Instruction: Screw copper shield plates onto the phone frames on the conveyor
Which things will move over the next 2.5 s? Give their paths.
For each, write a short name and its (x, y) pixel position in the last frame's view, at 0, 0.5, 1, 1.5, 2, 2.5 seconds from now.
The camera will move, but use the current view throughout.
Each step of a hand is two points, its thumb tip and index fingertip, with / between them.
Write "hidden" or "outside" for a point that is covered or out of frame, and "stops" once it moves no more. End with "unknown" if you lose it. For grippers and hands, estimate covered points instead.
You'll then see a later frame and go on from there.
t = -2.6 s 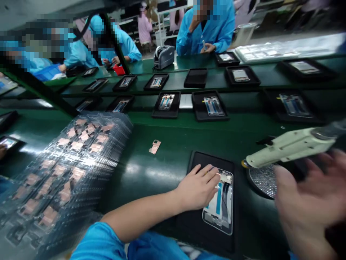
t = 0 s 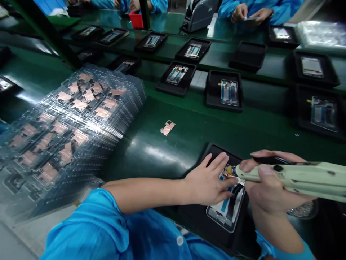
pale green electric screwdriver: (295, 178) (293, 176) (276, 168) (281, 174) (276, 171) (275, 169)
right hand: (257, 165)/(275, 155) (250, 165)/(266, 157) (240, 159)/(248, 153) (248, 161)/(261, 153) (325, 193)/(258, 152) (332, 195)/(253, 151)

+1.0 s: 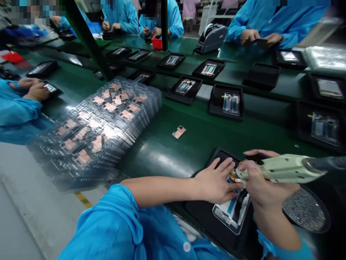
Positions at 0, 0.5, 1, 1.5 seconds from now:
right hand: (246, 160)/(253, 155) (253, 161)/(265, 155) (315, 184)/(263, 155) (322, 187)/(258, 155)

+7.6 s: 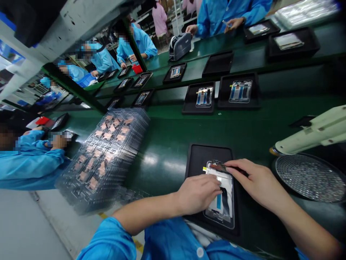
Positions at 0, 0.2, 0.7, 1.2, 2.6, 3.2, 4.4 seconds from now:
pale green electric screwdriver: (314, 135) (314, 135) (314, 135) (314, 135) (344, 128) (319, 129) hidden
copper shield plate: (218, 168) (216, 171) (216, 171) (213, 171) (223, 158) stops
left hand: (223, 192)/(219, 190) (222, 197)/(218, 196) (221, 198)/(217, 196) (226, 199)/(226, 180) (216, 171)/(221, 161) (213, 167)/(221, 160) (226, 173)/(230, 165)
right hand: (229, 167)/(224, 165) (226, 169)/(220, 169) (226, 171)/(220, 170) (230, 178)/(216, 168) (299, 124)/(320, 116) (276, 126)/(290, 118) unknown

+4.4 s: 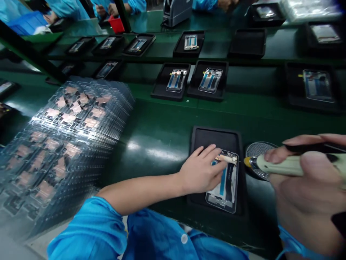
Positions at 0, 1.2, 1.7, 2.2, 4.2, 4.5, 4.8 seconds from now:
pale green electric screwdriver: hidden (266, 146) (344, 168) outside hidden hidden outside
black tray with phone frame: (217, 172) (217, 172) (207, 169) (245, 86) (272, 71) stops
black tray with phone frame: (315, 87) (315, 87) (315, 87) (315, 87) hidden (202, 193) (202, 193)
copper shield plate: (227, 158) (227, 158) (218, 156) (249, 80) (270, 60) stops
copper shield plate: hidden hidden hidden hidden hidden (65, 118) (58, 112)
left hand: (220, 172)/(223, 163) (203, 171)/(195, 164) (174, 145)/(175, 140) (213, 77)/(207, 78) (73, 130)/(72, 126) (76, 124)/(73, 119) (75, 122)/(77, 129)

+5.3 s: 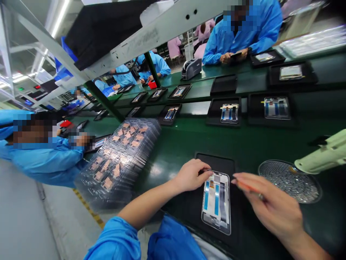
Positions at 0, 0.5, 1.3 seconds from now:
copper shield plate: (244, 186) (242, 168) (232, 168)
left hand: (214, 176)/(213, 174) (223, 182)/(219, 177) (223, 187)/(223, 186)
right hand: (244, 190)/(235, 184) (241, 172)/(239, 166) (238, 176)/(233, 169)

